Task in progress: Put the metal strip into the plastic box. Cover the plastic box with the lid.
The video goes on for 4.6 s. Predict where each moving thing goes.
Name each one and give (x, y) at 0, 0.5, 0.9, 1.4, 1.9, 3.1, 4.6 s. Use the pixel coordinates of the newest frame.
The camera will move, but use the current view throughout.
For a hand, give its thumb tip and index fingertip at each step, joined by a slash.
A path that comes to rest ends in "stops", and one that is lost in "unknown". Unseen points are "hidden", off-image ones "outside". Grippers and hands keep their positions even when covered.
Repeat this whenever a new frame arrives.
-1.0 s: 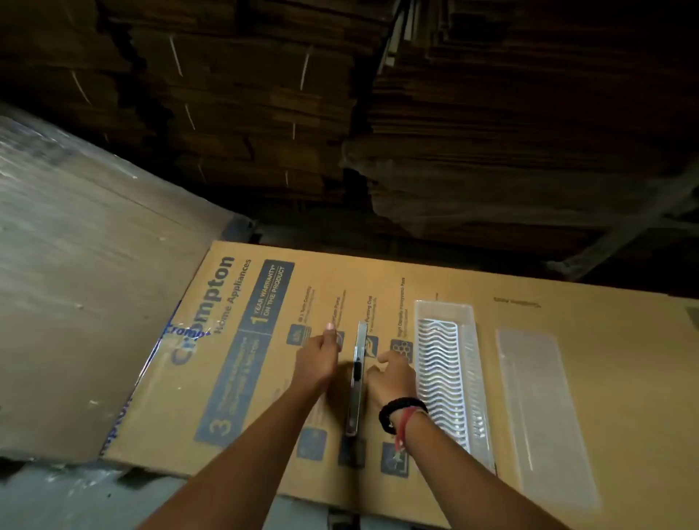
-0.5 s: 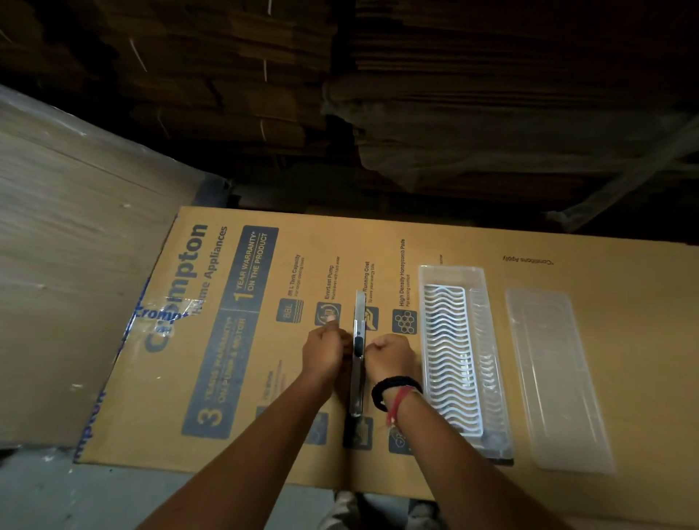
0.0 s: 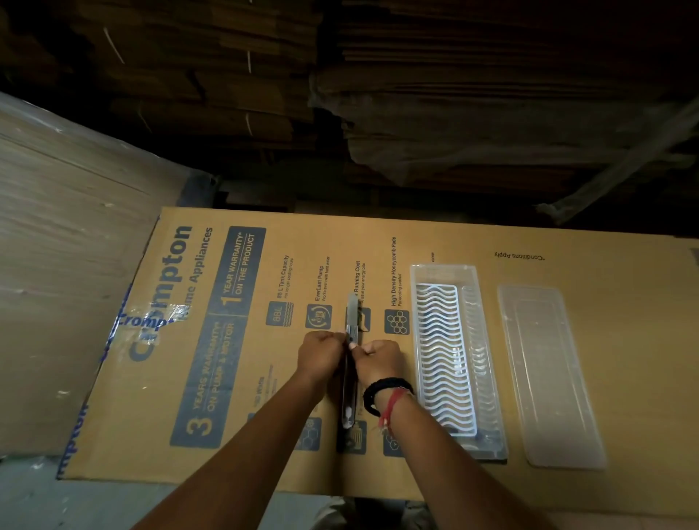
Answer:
metal strip (utility knife): (351, 361) (375, 331) (428, 323) (458, 339) (457, 344) (440, 358) (440, 358)
translucent plastic lid: (549, 372) (549, 372) (549, 372) (549, 372) (549, 372) (547, 373) (453, 354)
left hand: (344, 334)/(343, 350) (369, 294)/(374, 312) (422, 284)/(430, 293) (463, 328)/(449, 329) (453, 340)/(452, 342) (427, 325)/(414, 296) (431, 339)/(430, 330)
right hand: (351, 342)/(357, 359) (376, 319)/(371, 340) (432, 347)/(431, 341) (465, 360)/(469, 362) (460, 364)/(475, 377) (538, 373)/(556, 360) (420, 375)/(464, 332)

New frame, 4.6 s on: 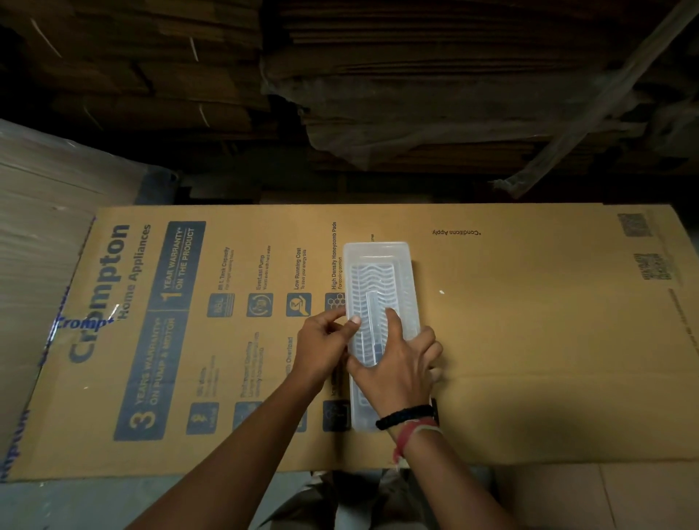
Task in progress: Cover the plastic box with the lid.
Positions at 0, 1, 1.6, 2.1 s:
left hand: (358, 318)/(360, 309) (358, 321)/(347, 333) (349, 270)/(344, 280) (349, 240)/(346, 252)
right hand: (346, 352)/(390, 309) (411, 384)/(417, 386) (409, 255)/(405, 265) (405, 244)/(403, 256)

